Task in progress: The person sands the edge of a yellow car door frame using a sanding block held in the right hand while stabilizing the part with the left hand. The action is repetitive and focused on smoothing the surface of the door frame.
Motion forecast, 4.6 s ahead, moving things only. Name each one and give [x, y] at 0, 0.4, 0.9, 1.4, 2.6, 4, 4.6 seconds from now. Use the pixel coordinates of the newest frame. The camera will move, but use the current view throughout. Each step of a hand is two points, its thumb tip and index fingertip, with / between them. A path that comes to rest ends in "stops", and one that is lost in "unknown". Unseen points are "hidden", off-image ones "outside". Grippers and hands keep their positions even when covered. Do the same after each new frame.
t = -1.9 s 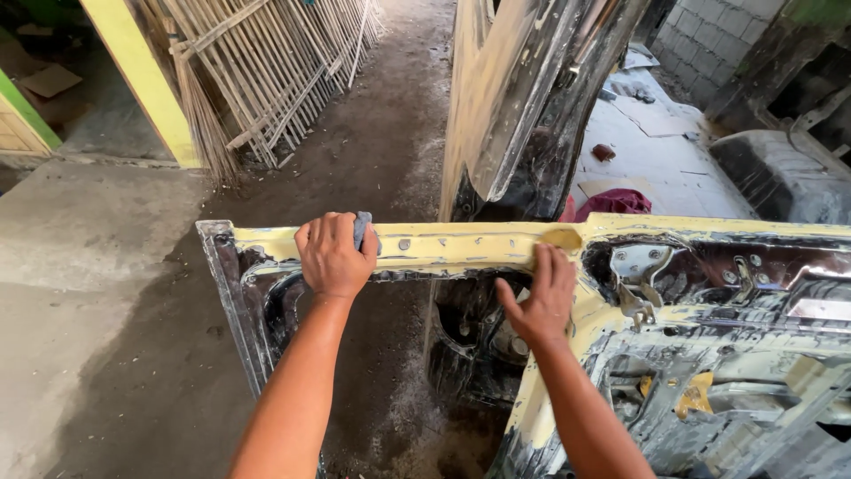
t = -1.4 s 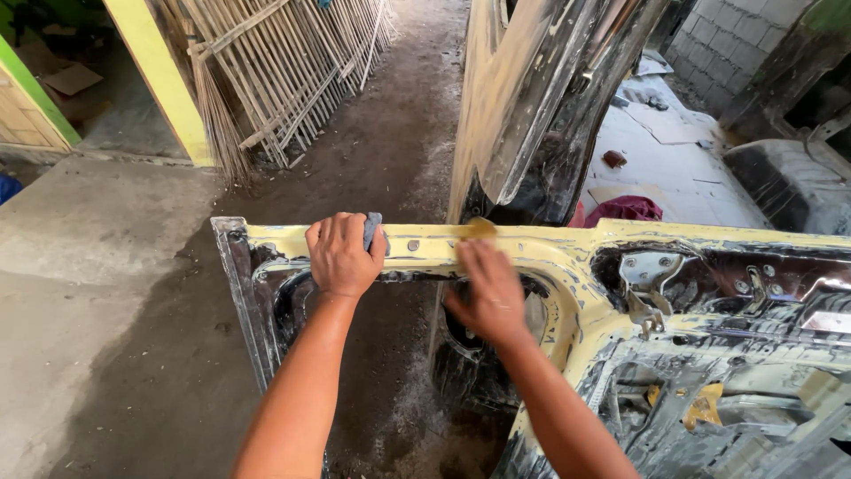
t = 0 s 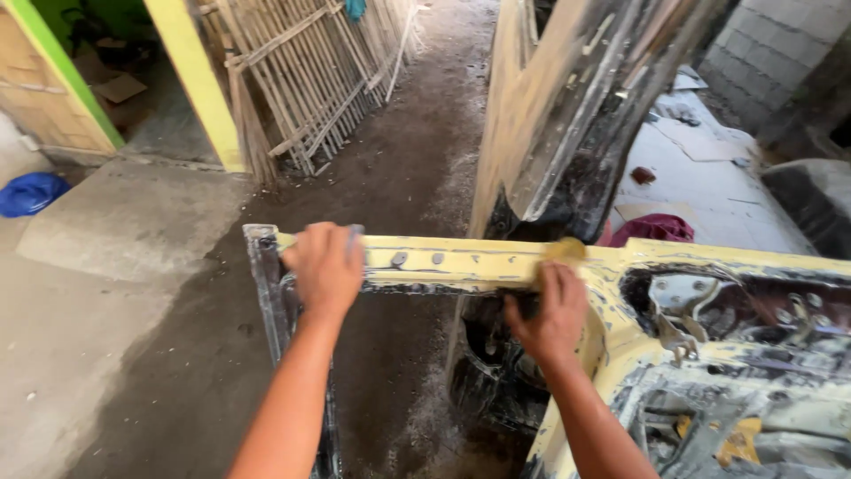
yellow sandpaper disc: [564, 255] [333, 235] [437, 247] [504, 262] [304, 242] [286, 228] [276, 230]
gray-blue rag: [354, 241] [299, 245] [299, 248] [298, 250] [276, 261] [271, 261] [269, 264]
left hand: [359, 245]/[349, 235] [302, 237]/[282, 235] [303, 239]/[284, 238] [301, 244]/[282, 241] [267, 251]/[267, 252] [258, 256]/[267, 253] [255, 260]/[266, 257]
right hand: [511, 298]/[545, 262] [336, 312]/[325, 256] [406, 301]/[420, 256] [463, 307]/[477, 266] [318, 320]/[300, 263] [302, 314]/[287, 249] [294, 315]/[277, 250]

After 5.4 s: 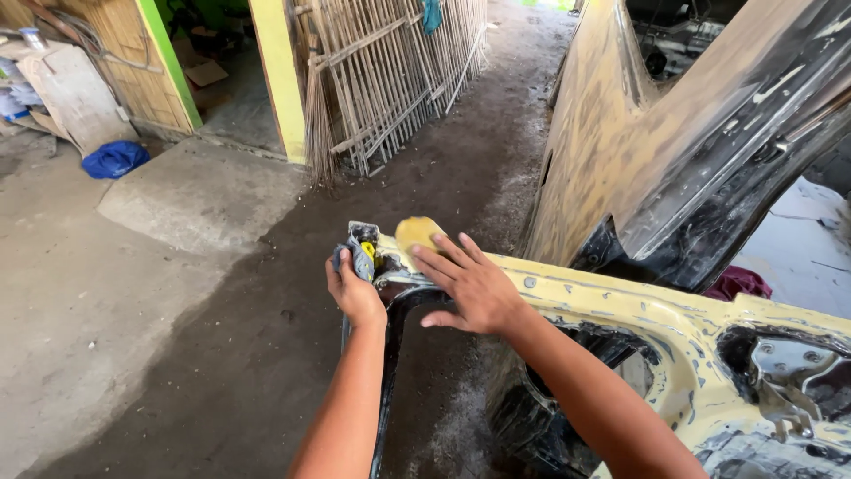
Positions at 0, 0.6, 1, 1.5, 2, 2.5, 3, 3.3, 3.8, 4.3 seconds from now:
yellow sandpaper disc: [420, 237] [420, 251] [658, 292] [728, 326] [741, 343] [733, 340] [720, 320] [701, 305] [734, 328] [749, 349]
gray-blue rag: [355, 258] [357, 257] [510, 261] [585, 279] [657, 296] [641, 291] [625, 286] stops
left hand: [341, 253]/[351, 250] [352, 248]/[354, 249] [514, 265]/[507, 249] [710, 323]/[706, 318] [653, 297]/[651, 295] [659, 301]/[665, 296] [637, 285]/[619, 279] stops
right hand: [423, 327]/[418, 254] [424, 320]/[414, 269] [618, 346]/[637, 304] [660, 351]/[709, 331] [680, 372]/[731, 350] [677, 374]/[730, 351] [676, 344]/[705, 321] [638, 329]/[682, 305] [671, 352]/[723, 333] [688, 370]/[740, 356]

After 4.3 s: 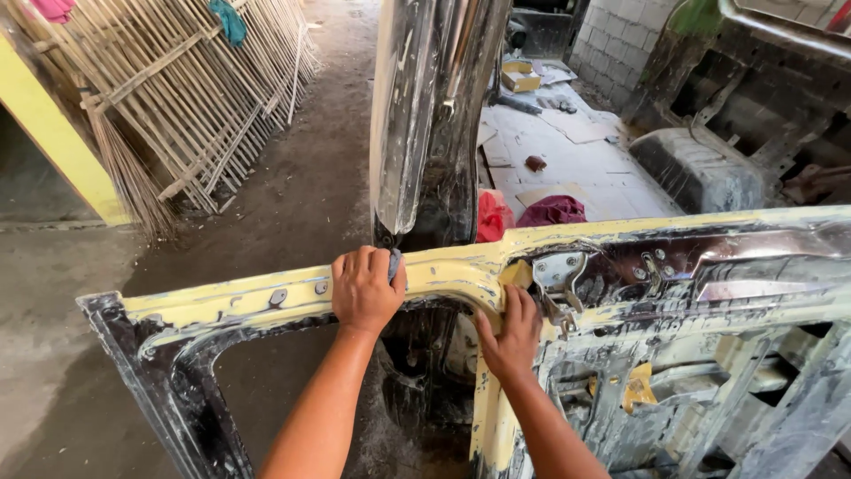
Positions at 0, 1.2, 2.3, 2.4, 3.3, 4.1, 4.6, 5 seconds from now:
yellow sandpaper disc: [516, 277] [513, 272] [506, 275] [505, 273] [427, 260] [500, 240] [501, 231] [504, 228]
gray-blue rag: [394, 265] [394, 260] [391, 261] [424, 259] [373, 262] stops
left hand: [401, 258]/[385, 258] [402, 258]/[387, 256] [407, 255]/[392, 254] [431, 255]/[417, 253] [381, 258]/[366, 259] stops
right hand: [480, 313]/[511, 285] [478, 310]/[509, 282] [478, 316]/[502, 279] [478, 315]/[503, 279] [404, 313]/[417, 264] [451, 279]/[496, 245] [453, 270]/[498, 234] [455, 269]/[499, 233]

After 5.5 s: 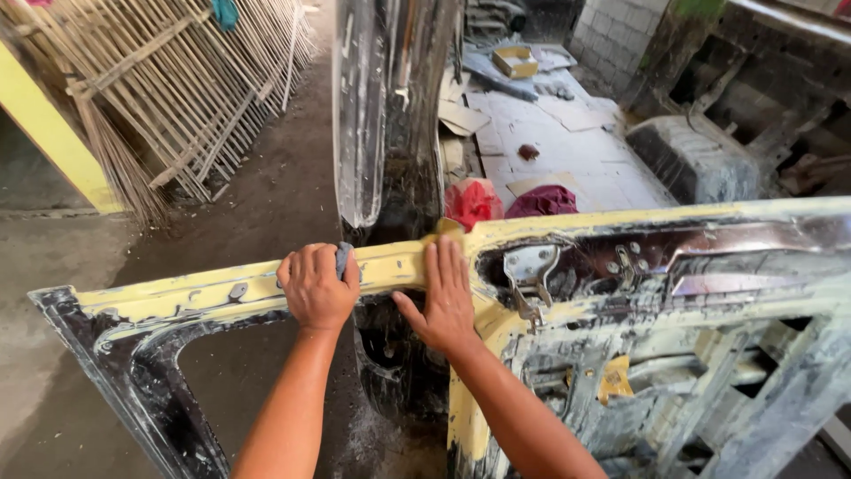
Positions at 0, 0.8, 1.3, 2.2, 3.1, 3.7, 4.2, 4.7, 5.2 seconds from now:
yellow sandpaper disc: [447, 236] [446, 239] [475, 231] [479, 234] [471, 242] [457, 239] [413, 241] [397, 236] [360, 243]
right hand: [397, 294]/[436, 242] [407, 293]/[446, 245] [429, 272]/[473, 235] [440, 285]/[478, 243] [432, 291]/[473, 248] [422, 299]/[447, 248] [436, 304]/[448, 255] [404, 257]/[401, 241] [381, 264]/[366, 251]

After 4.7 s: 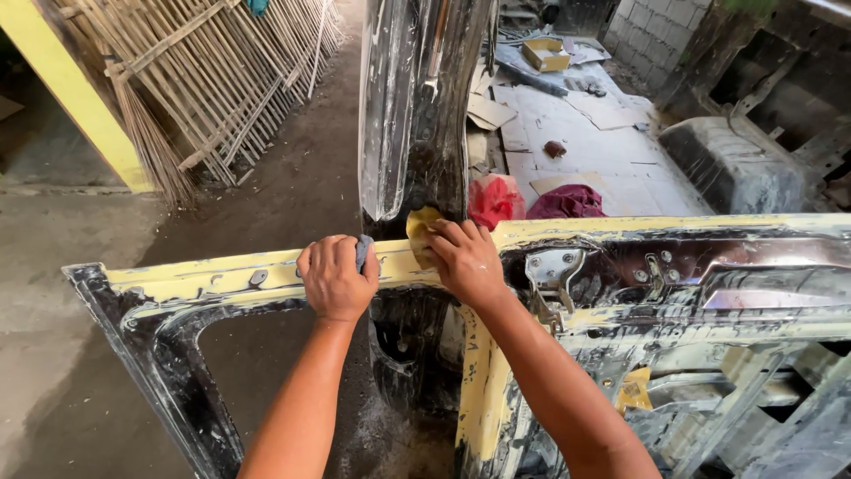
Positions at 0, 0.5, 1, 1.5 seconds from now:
yellow sandpaper disc: [424, 232] [386, 236] [419, 232] [428, 232]
right hand: [430, 253]/[427, 237] [406, 258]/[391, 245] [428, 250]/[425, 243] [429, 252]/[433, 247]

